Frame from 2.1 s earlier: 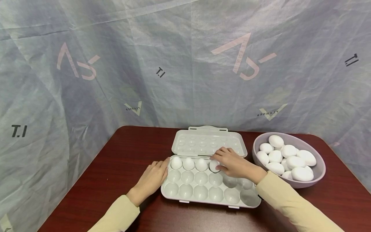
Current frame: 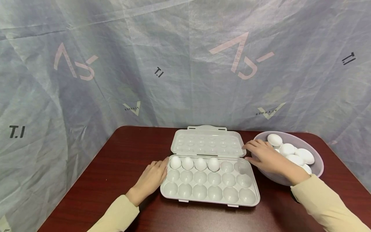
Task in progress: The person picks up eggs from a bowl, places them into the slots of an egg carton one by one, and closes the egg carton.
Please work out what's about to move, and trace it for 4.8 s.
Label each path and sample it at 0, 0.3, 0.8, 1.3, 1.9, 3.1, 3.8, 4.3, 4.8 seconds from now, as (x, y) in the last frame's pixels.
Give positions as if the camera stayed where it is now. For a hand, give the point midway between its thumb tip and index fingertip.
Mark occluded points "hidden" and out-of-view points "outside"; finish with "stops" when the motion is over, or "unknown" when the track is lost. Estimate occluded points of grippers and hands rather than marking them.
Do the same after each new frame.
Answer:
white egg: (294, 160) (294, 160) (294, 160) (294, 160) (294, 160) (289, 159) (279, 152) (262, 150) (245, 155)
right hand: (245, 155) (260, 154) (282, 155) (292, 156) (290, 159) (287, 159) (279, 153) (261, 151) (244, 157)

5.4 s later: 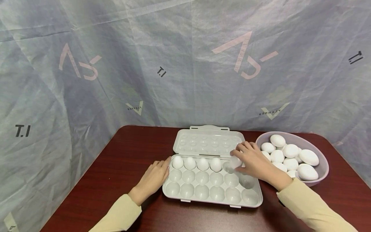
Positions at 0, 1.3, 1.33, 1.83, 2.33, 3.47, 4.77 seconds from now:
white egg: (236, 161) (230, 166) stops
right hand: (234, 163) (228, 169) (228, 169) (229, 167) (235, 161) (288, 165) (300, 171)

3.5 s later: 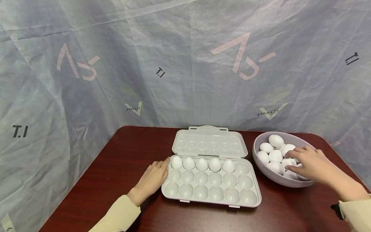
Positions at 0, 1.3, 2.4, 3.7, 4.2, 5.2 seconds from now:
white egg: (304, 172) (303, 171) (295, 164) (285, 158) (266, 154) (246, 164)
right hand: (286, 165) (298, 171) (290, 165) (284, 159) (266, 155) (245, 165)

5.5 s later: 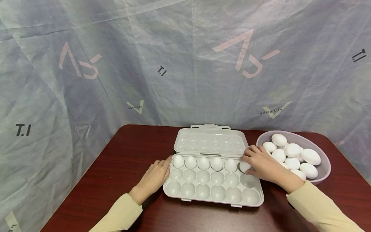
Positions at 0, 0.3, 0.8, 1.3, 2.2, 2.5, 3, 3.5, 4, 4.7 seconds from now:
right hand: (244, 168) (243, 169) (243, 169) (243, 168) (276, 151) (286, 152) (291, 153) (290, 153) (291, 152) (291, 149)

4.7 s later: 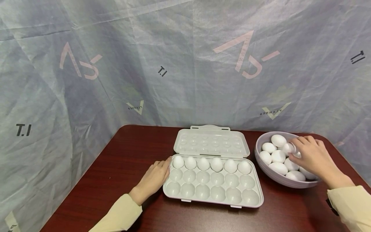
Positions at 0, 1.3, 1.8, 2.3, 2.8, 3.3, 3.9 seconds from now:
white egg: (289, 149) (236, 157) (214, 166) (195, 168) (181, 172) (176, 173) (176, 174)
right hand: (291, 150) (236, 158) (213, 166) (194, 170) (181, 171) (177, 173) (176, 175)

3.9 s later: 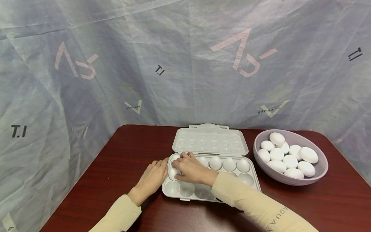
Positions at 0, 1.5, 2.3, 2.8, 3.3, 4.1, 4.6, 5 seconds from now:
right hand: (175, 174) (228, 150) (269, 140) (277, 139) stops

